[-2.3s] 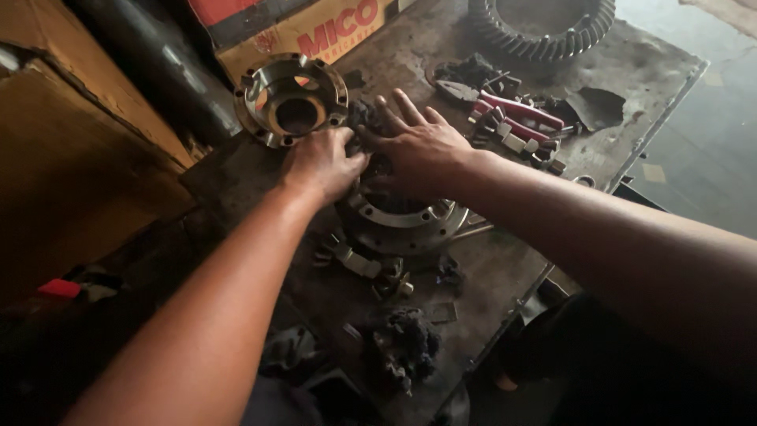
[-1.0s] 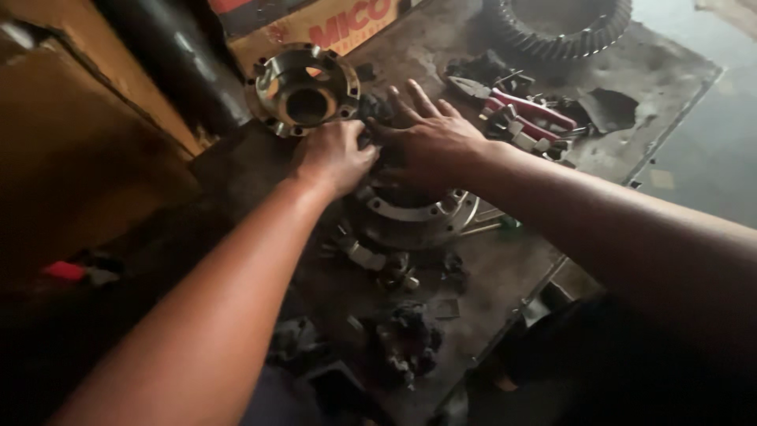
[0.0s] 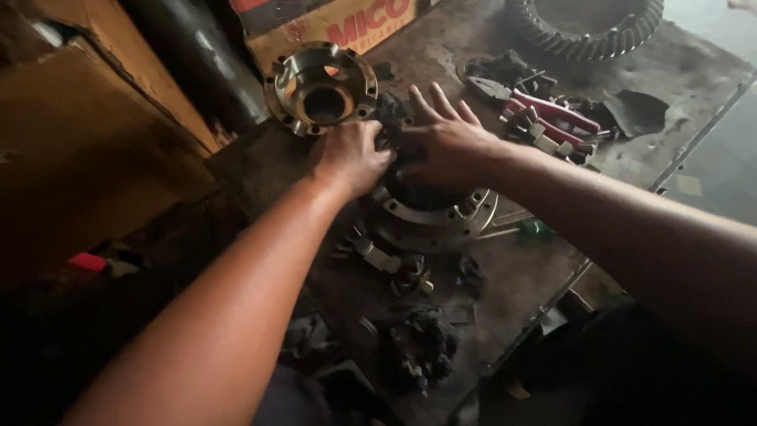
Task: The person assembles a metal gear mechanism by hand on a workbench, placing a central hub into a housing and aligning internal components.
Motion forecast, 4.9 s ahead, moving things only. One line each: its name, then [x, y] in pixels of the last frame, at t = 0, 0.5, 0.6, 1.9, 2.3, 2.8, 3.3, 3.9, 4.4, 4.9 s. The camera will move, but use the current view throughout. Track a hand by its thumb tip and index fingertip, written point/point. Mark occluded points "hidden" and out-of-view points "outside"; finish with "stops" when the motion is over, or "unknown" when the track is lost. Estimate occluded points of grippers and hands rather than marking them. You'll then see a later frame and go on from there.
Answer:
left hand: [393, 151]/[375, 134] [392, 149]/[381, 135] [390, 151]/[380, 135] [396, 148]/[388, 137] [400, 152]/[383, 143] [382, 129]/[371, 115] [391, 141]/[376, 116] [390, 146]/[382, 111] [389, 147]/[376, 139] [386, 144]/[374, 139]
right hand: [404, 181]/[387, 131] [391, 184]/[384, 125] [392, 184]/[388, 126] [400, 122]/[403, 119] [402, 127]/[396, 118] [397, 180]/[386, 126] [390, 175]/[378, 115] [388, 172]/[380, 116] [399, 181]/[381, 122] [395, 181]/[377, 125]

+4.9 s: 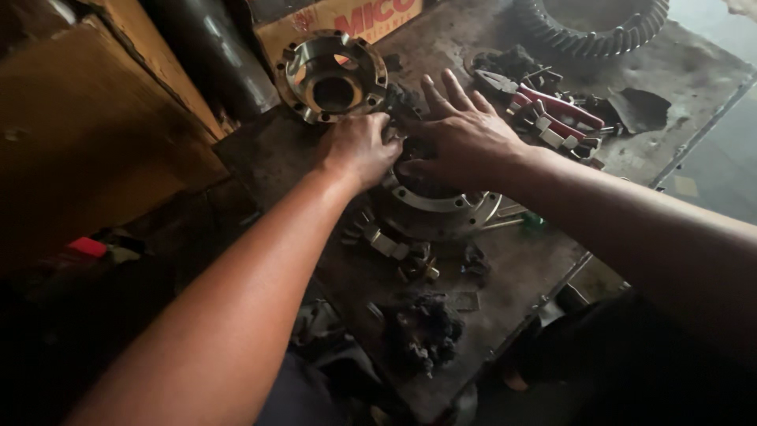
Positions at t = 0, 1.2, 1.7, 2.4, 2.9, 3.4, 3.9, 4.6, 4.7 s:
left hand: [400, 138]/[388, 132] [409, 141]/[393, 122] [401, 145]/[388, 134] [403, 137]/[388, 130] [405, 136]/[387, 133] [401, 137]/[386, 137] [405, 135]/[390, 114] [408, 136]/[386, 129] [406, 139]/[388, 129]
right hand: [410, 175]/[393, 118] [408, 173]/[406, 129] [415, 180]/[404, 124] [412, 174]/[397, 118] [422, 148]/[401, 129] [425, 143]/[403, 125] [430, 151]/[393, 116] [424, 150]/[398, 115] [417, 142]/[403, 117]

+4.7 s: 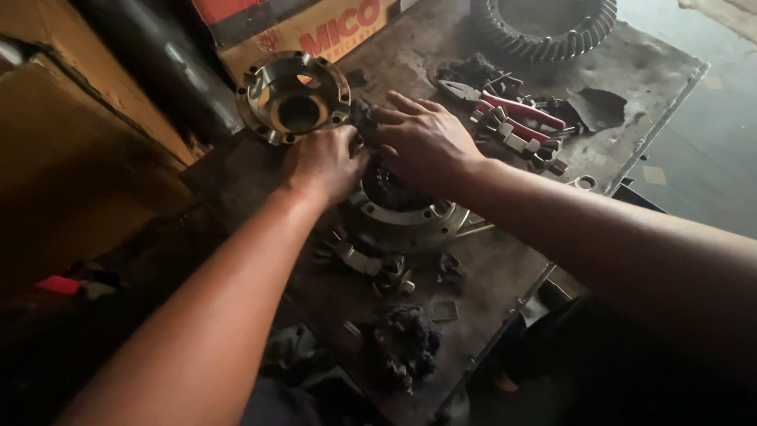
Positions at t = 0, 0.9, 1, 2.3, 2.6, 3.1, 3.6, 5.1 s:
small dark piece of sandpaper: hidden [392, 93] [399, 107] [388, 130] [386, 131] [386, 130] [388, 131] hidden
left hand: [368, 152]/[351, 143] [374, 149]/[359, 144] [374, 151]/[359, 141] [365, 175]/[359, 141] [363, 164]/[371, 130] [379, 166]/[373, 149] [386, 162]/[372, 148] [368, 156]/[365, 127]
right hand: [377, 155]/[361, 131] [407, 95]/[399, 88] [413, 103]/[410, 99] [393, 132]/[385, 125] [394, 130]/[386, 127] [395, 129]/[381, 122] [393, 130]/[387, 124] [393, 154]/[377, 127]

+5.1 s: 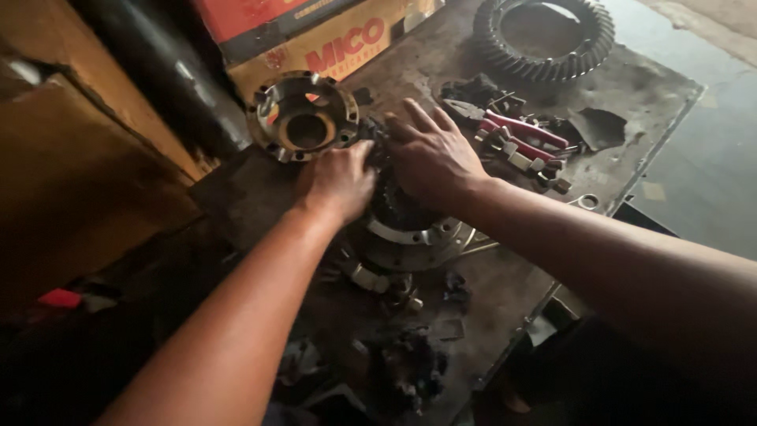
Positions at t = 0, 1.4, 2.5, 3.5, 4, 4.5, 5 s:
right hand: [398, 167]/[383, 141] [379, 193]/[378, 132] [381, 191]/[377, 131] [375, 193]/[376, 128] [381, 198]/[377, 134] [377, 188]/[369, 130] [394, 177]/[376, 147]

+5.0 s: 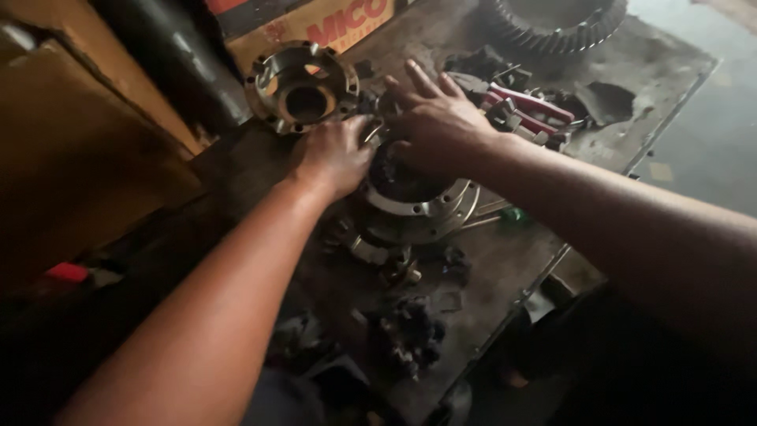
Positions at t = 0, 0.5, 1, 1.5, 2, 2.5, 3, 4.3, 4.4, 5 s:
small dark piece of sandpaper: hidden [389, 119] hidden hidden hidden hidden hidden hidden hidden [403, 80]
left hand: [375, 143]/[369, 122] [378, 141]/[374, 117] [376, 141]/[376, 117] [377, 143]/[371, 117] [376, 141]/[372, 119] [379, 143]/[373, 120] [381, 146]/[368, 119] [375, 147]/[369, 121] [375, 149]/[366, 119] [385, 147]/[383, 116]
right hand: [398, 154]/[380, 123] [396, 126]/[380, 117] [404, 145]/[384, 128] [399, 157]/[383, 115] [404, 152]/[383, 116] [403, 157]/[386, 119] [397, 149]/[385, 120] [400, 153]/[383, 120] [400, 150]/[382, 127] [415, 98]/[419, 86]

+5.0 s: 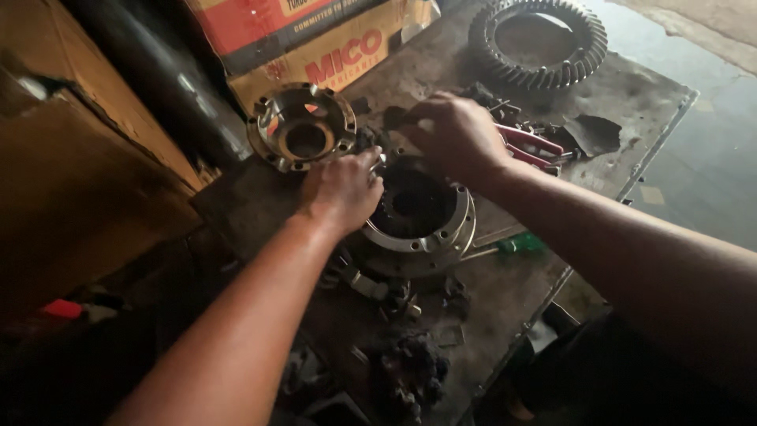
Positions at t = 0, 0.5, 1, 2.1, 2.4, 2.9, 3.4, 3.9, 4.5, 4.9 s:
flanged steel differential housing with inner gear: [415, 218] [414, 222] [410, 222] [416, 236] [416, 234] [416, 227] [410, 229] stops
small dark piece of sandpaper: [395, 117] [404, 119] [403, 151] hidden hidden hidden hidden hidden hidden hidden
left hand: [380, 179]/[377, 149] [380, 179]/[367, 173] [370, 210]/[341, 209] [385, 182]/[372, 175] [382, 178]/[366, 177] [374, 169]/[363, 168] [377, 166]/[368, 162] [375, 169]/[370, 164] [370, 164]/[370, 155] [374, 160]/[369, 152]
right hand: [407, 134]/[411, 122] [418, 123]/[425, 111] [398, 148]/[403, 131] [408, 202]/[388, 154] [401, 195]/[387, 149] [392, 196]/[386, 148] [386, 209]/[384, 145] [375, 216]/[385, 144] [379, 206]/[383, 136] [372, 199]/[381, 134]

